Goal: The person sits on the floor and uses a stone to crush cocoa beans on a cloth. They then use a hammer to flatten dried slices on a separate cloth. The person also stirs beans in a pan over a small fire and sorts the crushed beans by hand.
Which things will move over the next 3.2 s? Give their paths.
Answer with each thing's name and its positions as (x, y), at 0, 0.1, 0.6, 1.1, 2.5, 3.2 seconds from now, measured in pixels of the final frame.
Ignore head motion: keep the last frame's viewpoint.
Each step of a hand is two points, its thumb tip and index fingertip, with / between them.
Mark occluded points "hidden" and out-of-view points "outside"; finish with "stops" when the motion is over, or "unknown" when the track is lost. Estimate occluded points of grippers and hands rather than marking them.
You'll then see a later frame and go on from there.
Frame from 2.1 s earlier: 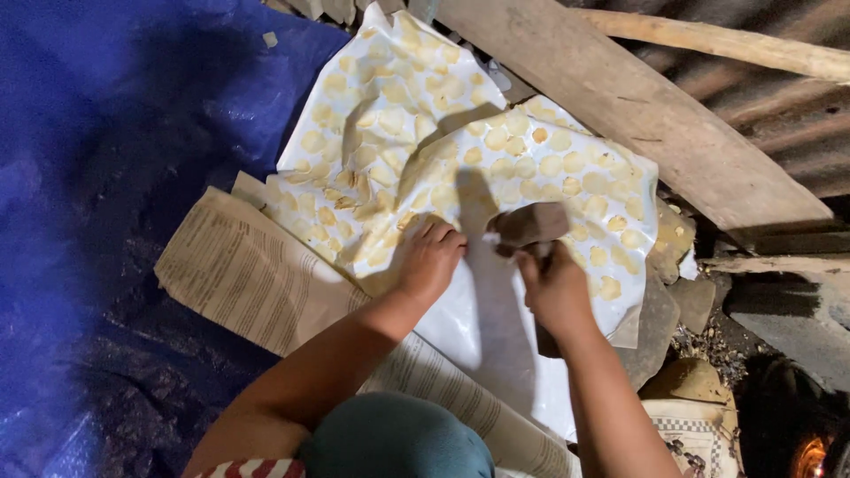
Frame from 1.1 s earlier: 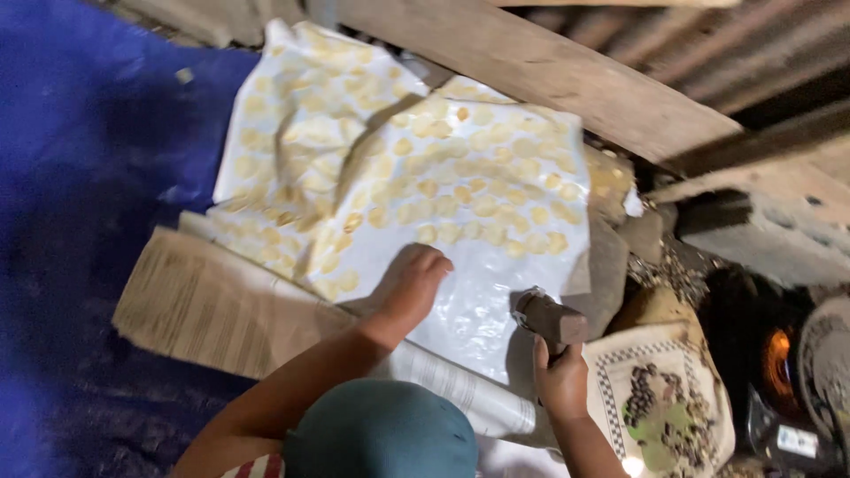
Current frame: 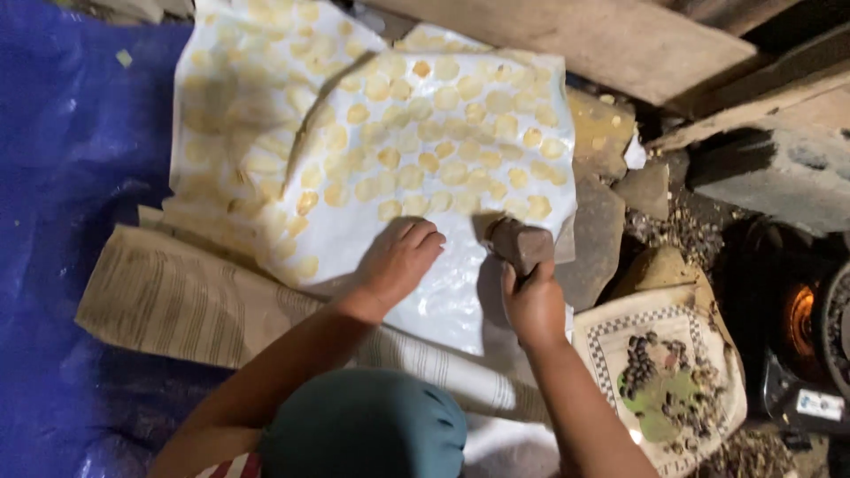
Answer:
metal hammer with brown handle: (523, 255) (528, 245) (535, 242) (534, 258) (480, 235) (473, 241)
left hand: (441, 248)/(440, 238) (432, 252)/(431, 241) (440, 243)/(447, 237) (466, 237)/(465, 211) (412, 236)/(411, 237) (407, 235)/(412, 203)
right hand: (504, 268)/(537, 267) (513, 265)/(542, 267) (516, 260)/(543, 266) (517, 279)/(536, 275) (469, 248)/(495, 251) (462, 257)/(488, 255)

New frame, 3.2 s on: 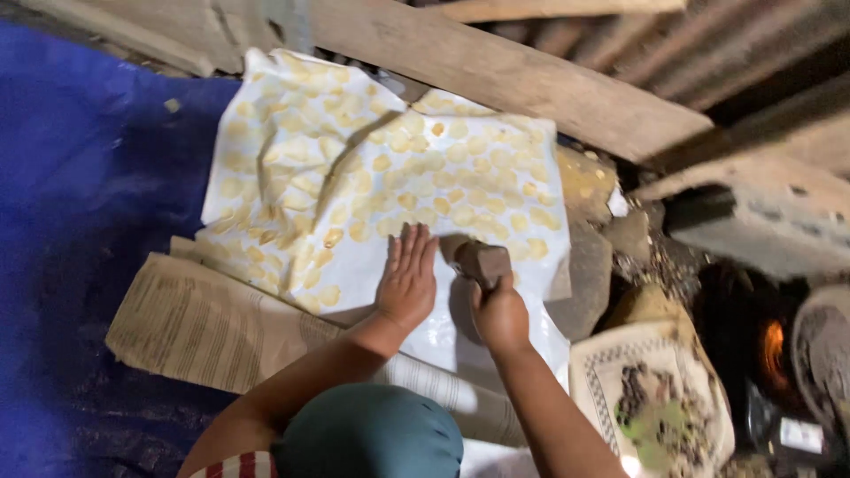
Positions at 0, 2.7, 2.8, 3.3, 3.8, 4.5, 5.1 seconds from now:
metal hammer with brown handle: (486, 271) (477, 289) stops
perforated metal skimmer: hidden outside outside outside (841, 394) stops
batch of dark sandy roasting beans: hidden outside outside (822, 352) (805, 342) stops
right hand: (475, 286)/(498, 285) (843, 466)/outside outside (831, 477)/(849, 456) (845, 469)/outside outside outside

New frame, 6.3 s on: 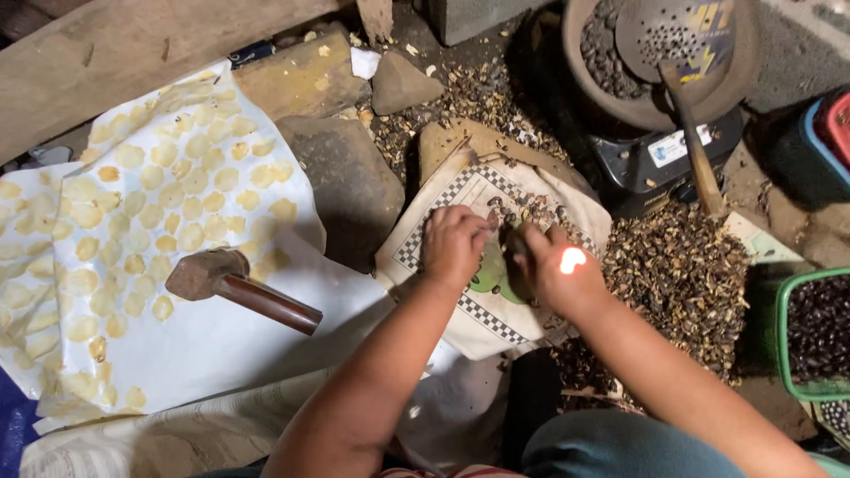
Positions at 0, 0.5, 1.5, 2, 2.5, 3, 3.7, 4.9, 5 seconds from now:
round grey pounding stone: (523, 244) (514, 230) (501, 235) (511, 240) (509, 222) (495, 223) (494, 235) (481, 220) (475, 229)
left hand: (484, 235)/(483, 231) (476, 235)/(484, 222) (477, 241)/(476, 229) (486, 241)/(482, 230) (465, 238)/(466, 222) (473, 235)/(467, 217) (476, 235)/(472, 224) (463, 237)/(457, 213) (453, 238)/(456, 219)
right hand: (519, 261)/(522, 228) (514, 248)/(523, 215) (509, 257)/(511, 222) (516, 264)/(522, 232) (513, 237)/(525, 211) (500, 238)/(507, 204) (510, 263)/(507, 228) (491, 240)/(493, 205) (484, 249)/(478, 214)

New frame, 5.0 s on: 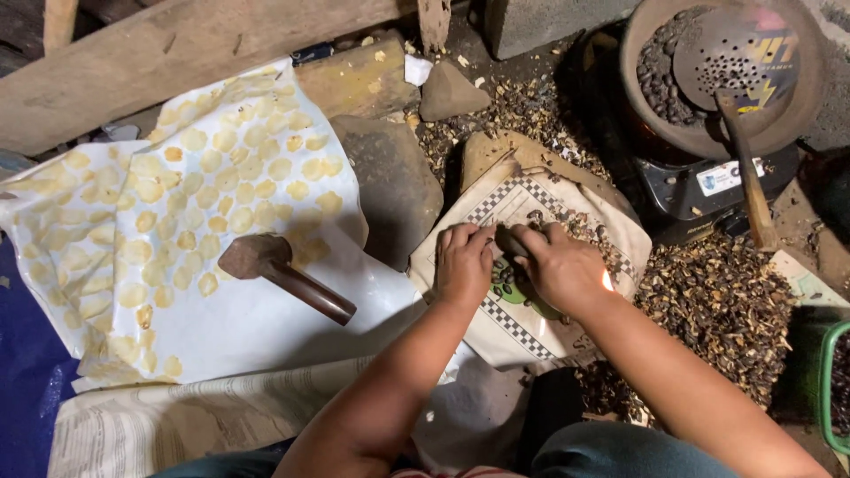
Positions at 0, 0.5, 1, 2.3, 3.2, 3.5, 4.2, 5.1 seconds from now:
round grey pounding stone: (514, 240) (522, 245) (532, 229) (525, 244) (537, 235) (515, 237) (520, 232) (513, 236)
left hand: (489, 248)/(494, 230) (495, 250)/(498, 237) (495, 248)/(500, 232) (503, 242)/(500, 234) (510, 250)/(503, 240) (485, 251)/(488, 231) (498, 245)/(491, 226) (477, 241)/(485, 216)
right hand: (520, 261)/(517, 227) (542, 263)/(523, 249) (533, 248)/(549, 213) (543, 290)/(535, 242) (545, 259)/(553, 230) (520, 256)/(524, 221) (529, 250)/(532, 221) (526, 261)/(524, 230)

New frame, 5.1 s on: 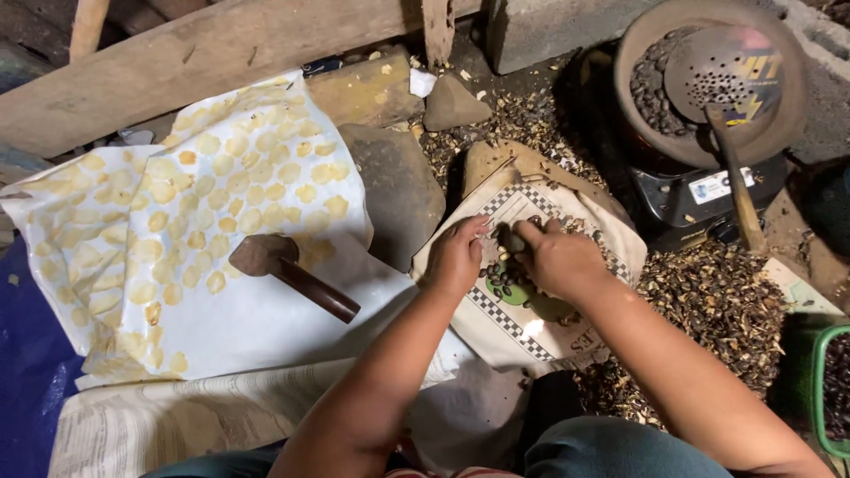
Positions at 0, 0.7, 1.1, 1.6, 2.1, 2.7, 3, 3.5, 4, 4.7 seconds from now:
round grey pounding stone: (514, 239) (500, 230) (665, 273) (676, 337) stops
left hand: (479, 244)/(488, 220) (476, 249)/(482, 237) (494, 246)/(497, 238) (497, 293)/(508, 294) (506, 363)/(511, 365) (512, 366)/(512, 382) (513, 369)/(512, 386) (517, 374)/(513, 394) (524, 373)/(521, 390) (510, 264)/(510, 253)
right hand: (526, 264)/(524, 235) (505, 254)/(509, 225) (662, 280)/(693, 284) (565, 285)/(559, 278) (569, 255)/(566, 253) (562, 269)/(563, 271) (544, 285)/(551, 277) (541, 276)/(541, 267) (578, 299)/(576, 293) (564, 291)/(558, 290)

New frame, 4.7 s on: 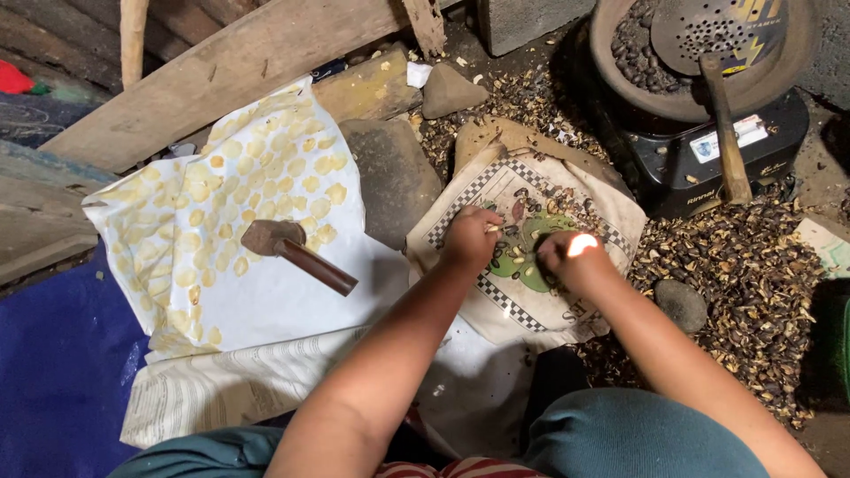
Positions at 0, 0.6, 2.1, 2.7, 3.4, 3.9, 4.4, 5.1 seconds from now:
metal hammer with brown handle: (295, 252) (295, 252) (295, 252) (295, 252) (295, 252) (324, 245) (359, 199) (351, 197)
handful of pale shelled kernels: (493, 227) hidden (453, 273) (484, 307) hidden hidden hidden hidden
left hand: (500, 236)/(499, 225) (499, 226)/(502, 225) (452, 248)/(465, 251) (492, 282)/(497, 287) (104, 259)/(131, 232) (287, 229)/(289, 222) (338, 228)/(338, 225) (264, 231)/(256, 224)
right hand: (546, 257)/(542, 256) (529, 264)/(523, 261) (552, 233)/(550, 232) (532, 284)/(532, 278) (360, 336)/(372, 326) (301, 262)/(329, 252) (320, 219)/(337, 227) (329, 216)/(356, 211)

